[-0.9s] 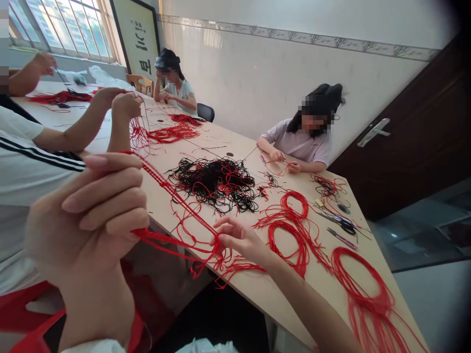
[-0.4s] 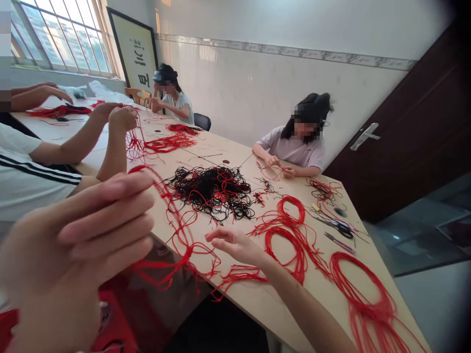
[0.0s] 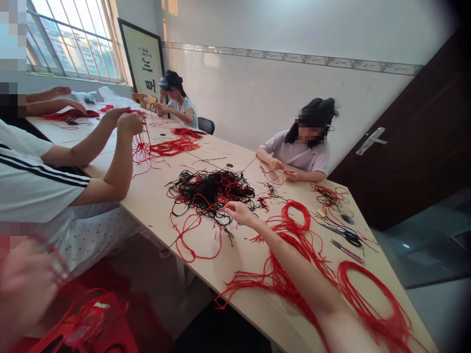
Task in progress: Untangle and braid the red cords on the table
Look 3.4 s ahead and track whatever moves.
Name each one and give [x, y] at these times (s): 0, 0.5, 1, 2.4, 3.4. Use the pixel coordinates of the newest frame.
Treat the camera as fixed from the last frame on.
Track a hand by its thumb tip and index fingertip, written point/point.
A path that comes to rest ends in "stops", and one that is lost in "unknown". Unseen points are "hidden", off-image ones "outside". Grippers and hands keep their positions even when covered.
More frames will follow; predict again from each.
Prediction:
bunch of red cords: [176, 254] [177, 261] [191, 252] [233, 257] [242, 267]
single red cord: hidden hidden [221, 168] [266, 216] [284, 248]
right hand: [223, 210]/[222, 212] [202, 202]/[205, 199] [229, 156]/[231, 159] [301, 217]/[297, 217] [324, 216]/[318, 220]

